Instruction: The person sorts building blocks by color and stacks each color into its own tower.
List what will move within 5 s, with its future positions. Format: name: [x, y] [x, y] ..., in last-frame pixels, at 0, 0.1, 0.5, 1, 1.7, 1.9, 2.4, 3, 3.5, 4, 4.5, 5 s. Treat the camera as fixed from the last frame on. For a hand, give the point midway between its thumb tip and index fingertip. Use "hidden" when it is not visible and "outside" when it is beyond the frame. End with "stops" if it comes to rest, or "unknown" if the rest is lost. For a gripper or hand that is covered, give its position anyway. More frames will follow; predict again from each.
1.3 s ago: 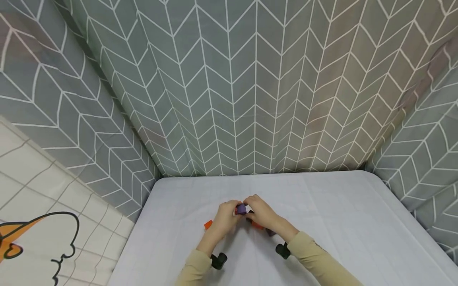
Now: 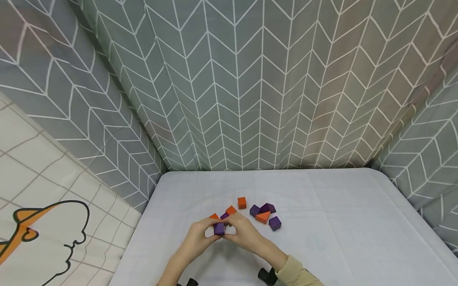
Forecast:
purple cube: [219, 229] [217, 234] [225, 243] [268, 243] [294, 245] [295, 245] [295, 244] [294, 246] [292, 240] stops
purple cube: [275, 223] [275, 223] [275, 223] [275, 223] [275, 223] [275, 223] [275, 223] [277, 224] [278, 225] [280, 222] [271, 206] [261, 208]
left hand: [220, 233] [218, 238] [227, 247] [271, 247] [296, 250] [296, 250] [295, 250] [290, 233] [278, 226] [282, 222] [277, 205] [267, 207]
right hand: [219, 233] [217, 239] [225, 247] [269, 248] [294, 250] [294, 250] [295, 250] [295, 250] [293, 244] stops

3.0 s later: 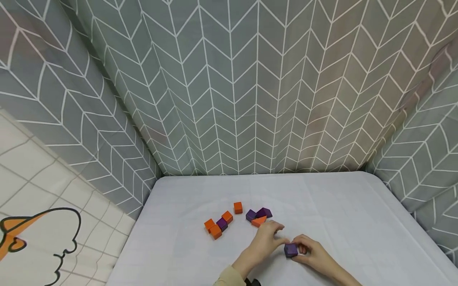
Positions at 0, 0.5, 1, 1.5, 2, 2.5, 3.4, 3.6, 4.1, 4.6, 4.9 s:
purple cube: [273, 229] [274, 229] [276, 226] [267, 210] [257, 212] [257, 223] [275, 245] [276, 246] stops
left hand: [286, 238] [275, 231] [279, 227] [273, 209] [263, 211] [263, 223] [279, 248] [281, 250] [283, 250] stops

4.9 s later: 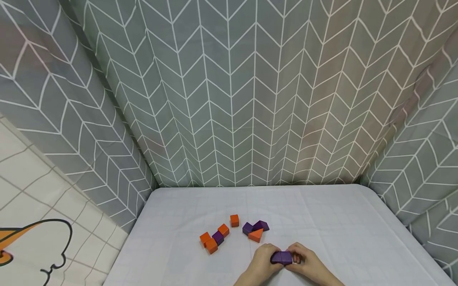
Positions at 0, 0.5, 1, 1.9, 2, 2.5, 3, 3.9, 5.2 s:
left hand: [282, 264] [282, 263] [284, 259] [258, 213] [253, 213] [248, 225] stops

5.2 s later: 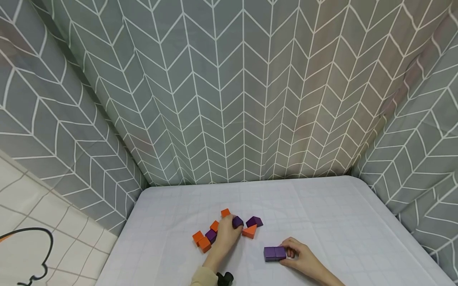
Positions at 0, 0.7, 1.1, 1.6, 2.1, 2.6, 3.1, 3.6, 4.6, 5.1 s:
purple cube: [238, 222] [266, 231] [277, 245] [281, 248] stops
left hand: [239, 225] [268, 234] [280, 249] [284, 253] [282, 254] [282, 254] [281, 254] [282, 254] [266, 228] [220, 225]

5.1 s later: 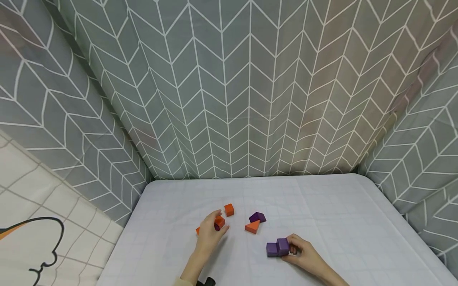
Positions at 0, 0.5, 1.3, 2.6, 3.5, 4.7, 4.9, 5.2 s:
dark purple cube: [217, 227] [214, 229] [215, 229] [269, 241] [273, 244] stops
left hand: [223, 221] [214, 229] [215, 232] [272, 245] [276, 248] [260, 211] [259, 214] [259, 219]

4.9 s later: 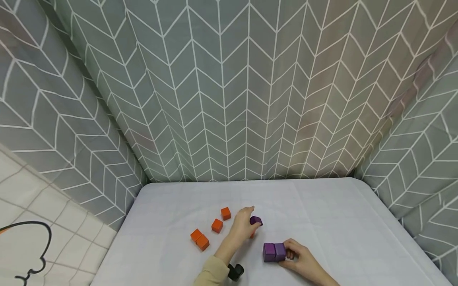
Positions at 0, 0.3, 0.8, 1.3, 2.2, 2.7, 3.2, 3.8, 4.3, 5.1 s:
purple triangular block: [255, 220] [257, 221] [256, 224] [255, 224] [259, 216] [272, 229] [278, 244] [278, 247] [278, 247] hidden
left hand: [256, 217] [256, 222] [253, 225] [253, 226] [259, 216] [273, 230] [279, 245] [279, 248] [278, 248] unknown

